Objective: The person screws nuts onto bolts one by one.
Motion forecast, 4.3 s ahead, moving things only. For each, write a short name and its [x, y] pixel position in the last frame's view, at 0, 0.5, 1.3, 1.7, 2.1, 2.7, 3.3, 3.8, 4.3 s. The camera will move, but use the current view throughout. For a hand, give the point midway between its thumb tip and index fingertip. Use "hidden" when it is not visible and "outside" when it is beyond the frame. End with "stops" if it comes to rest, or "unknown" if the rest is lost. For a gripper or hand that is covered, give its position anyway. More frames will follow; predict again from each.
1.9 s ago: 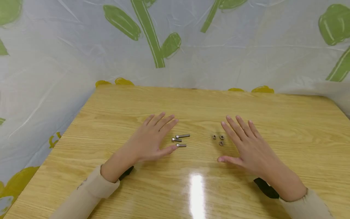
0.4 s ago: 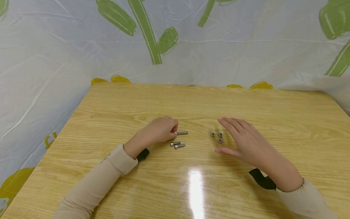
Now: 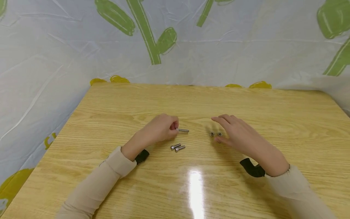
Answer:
long silver bolt: [183, 130] [186, 125] [190, 130] stops
silver hex nut: [212, 134] [212, 134] hidden hidden hidden [205, 128] [203, 128] stops
left hand: [182, 132] [186, 128] stops
right hand: [219, 130] [216, 134] [218, 134] [219, 134] [219, 132] [212, 130] [209, 130] [207, 130] [207, 128]

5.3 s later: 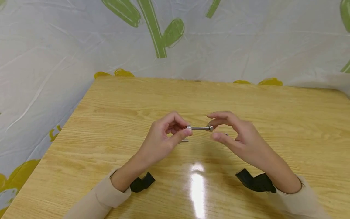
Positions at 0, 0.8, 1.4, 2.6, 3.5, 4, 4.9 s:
right hand: [215, 124] [216, 134] [214, 128] [222, 133] [216, 133] [217, 133] [219, 139]

